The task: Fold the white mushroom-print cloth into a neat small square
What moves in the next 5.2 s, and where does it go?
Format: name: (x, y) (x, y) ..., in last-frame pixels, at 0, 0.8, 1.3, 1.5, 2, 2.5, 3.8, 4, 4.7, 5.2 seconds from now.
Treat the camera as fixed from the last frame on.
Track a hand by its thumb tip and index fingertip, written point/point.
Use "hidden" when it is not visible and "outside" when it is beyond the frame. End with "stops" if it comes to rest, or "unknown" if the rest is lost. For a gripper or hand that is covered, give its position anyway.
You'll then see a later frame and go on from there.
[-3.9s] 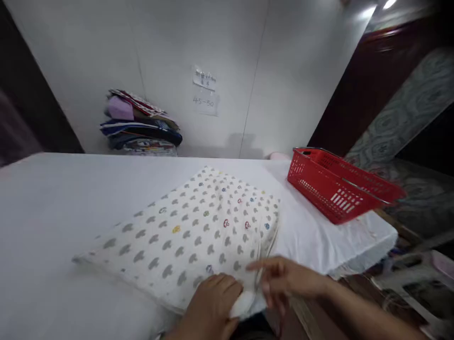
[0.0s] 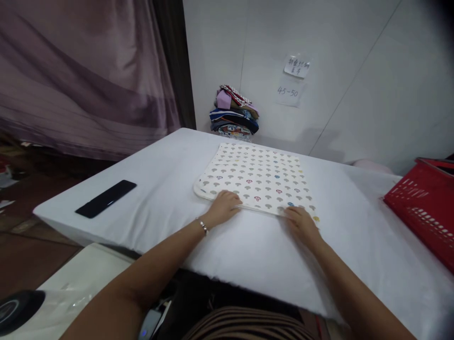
left hand: (237, 209)/(241, 205) (247, 202)/(248, 204) (252, 207)/(253, 209) (253, 206)/(253, 208) (250, 206)/(253, 209) (250, 206)/(251, 209) (250, 210)/(252, 211) (251, 208)/(251, 210) (253, 208)/(252, 207) (250, 204)/(251, 205)
right hand: (287, 219)/(283, 213) (272, 209)/(266, 206) (272, 208)/(267, 207) (271, 208)/(266, 207) (268, 211)/(262, 208) (269, 208)/(263, 208) (271, 212)/(264, 211) (269, 214)/(264, 211) (272, 210)/(264, 206) (268, 208)/(262, 205)

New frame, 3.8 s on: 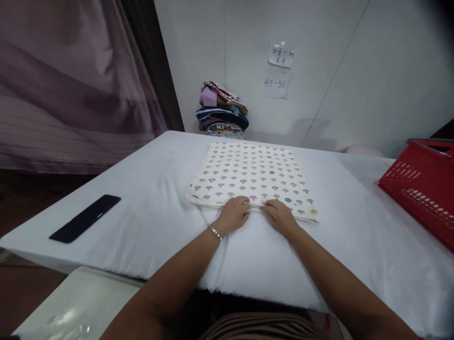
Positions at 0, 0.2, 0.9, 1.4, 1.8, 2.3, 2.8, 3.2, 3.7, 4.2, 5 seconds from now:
left hand: (247, 211)/(250, 211) (248, 209)/(248, 211) (250, 209)/(249, 207) (246, 205)/(248, 205) (249, 207)/(248, 211) (245, 210)/(247, 214) (253, 212)/(257, 207) (256, 208)/(257, 208) (255, 207)/(257, 208) (255, 208)/(257, 209) (257, 212)/(258, 214)
right hand: (269, 210)/(262, 210) (267, 212)/(261, 210) (269, 208)/(261, 205) (265, 207)/(260, 204) (266, 205)/(261, 204) (264, 213)/(259, 209) (265, 210)/(258, 205) (286, 212)/(280, 205) (312, 214)/(319, 222) (314, 208)/(320, 212) (321, 216)/(325, 223)

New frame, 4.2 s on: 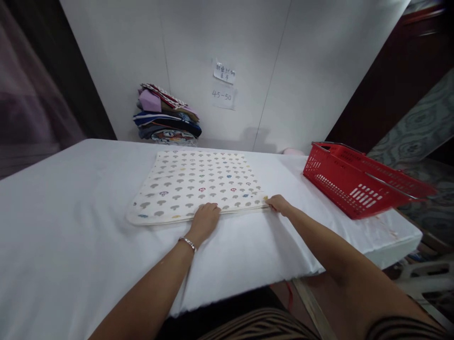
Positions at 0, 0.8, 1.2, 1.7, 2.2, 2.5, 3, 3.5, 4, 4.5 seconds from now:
white mushroom-print cloth: (201, 179) (204, 179) (203, 180) (203, 181) (211, 184) (213, 186) (214, 185) (215, 186) stops
left hand: (216, 213)/(219, 214) (218, 217)/(220, 219) (220, 220)/(221, 222) (219, 220)/(221, 222) (222, 224)/(221, 224) (221, 222)/(220, 222) (183, 225)/(188, 217) (193, 224)/(192, 226) (195, 225)/(195, 226) (192, 228)/(191, 231)
right hand: (266, 201)/(271, 203) (272, 207)/(275, 211) (272, 208)/(273, 207) (256, 205)/(255, 196) (238, 220)/(232, 210) (225, 221)/(220, 220) (226, 217)/(221, 215) stops

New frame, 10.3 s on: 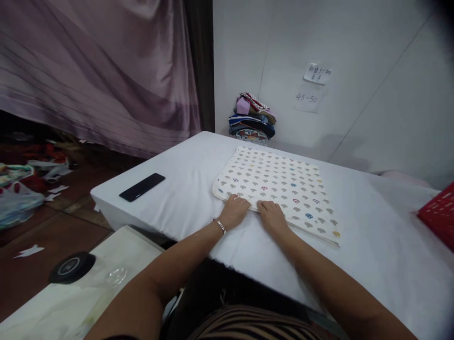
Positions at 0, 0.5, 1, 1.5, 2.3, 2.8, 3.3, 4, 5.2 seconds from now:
left hand: (245, 208)/(249, 208) (244, 208)/(247, 209) (244, 209)/(249, 209) (245, 210)/(246, 209) (216, 194)/(220, 197) (213, 192)/(214, 191) (216, 200)/(220, 197) (212, 204)/(215, 206) (212, 205)/(218, 204)
right hand: (262, 212)/(256, 205) (256, 210)/(255, 211) (254, 212)/(252, 212) (253, 212)/(251, 211) (254, 210)/(250, 202) (254, 210)/(250, 206) (254, 210)/(250, 206) (254, 211)/(249, 207) (250, 212)/(247, 210)

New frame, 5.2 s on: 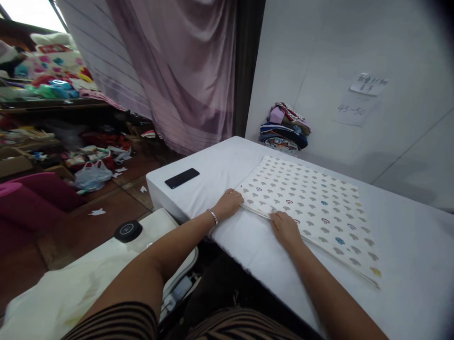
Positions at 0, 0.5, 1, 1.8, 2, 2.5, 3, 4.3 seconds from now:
left hand: (237, 205)/(243, 205) (244, 207)/(250, 206) (250, 208)/(254, 207) (252, 211)/(253, 212) (253, 213)/(257, 210) (254, 214)/(256, 213) (256, 214)/(258, 214) (260, 217)/(262, 216)
right hand: (273, 220)/(270, 217) (264, 215)/(261, 211) (265, 212)/(261, 209) (262, 216)/(260, 213) (262, 216)/(259, 213) (282, 227)/(274, 219) (283, 227)/(274, 220) (274, 225)/(269, 227)

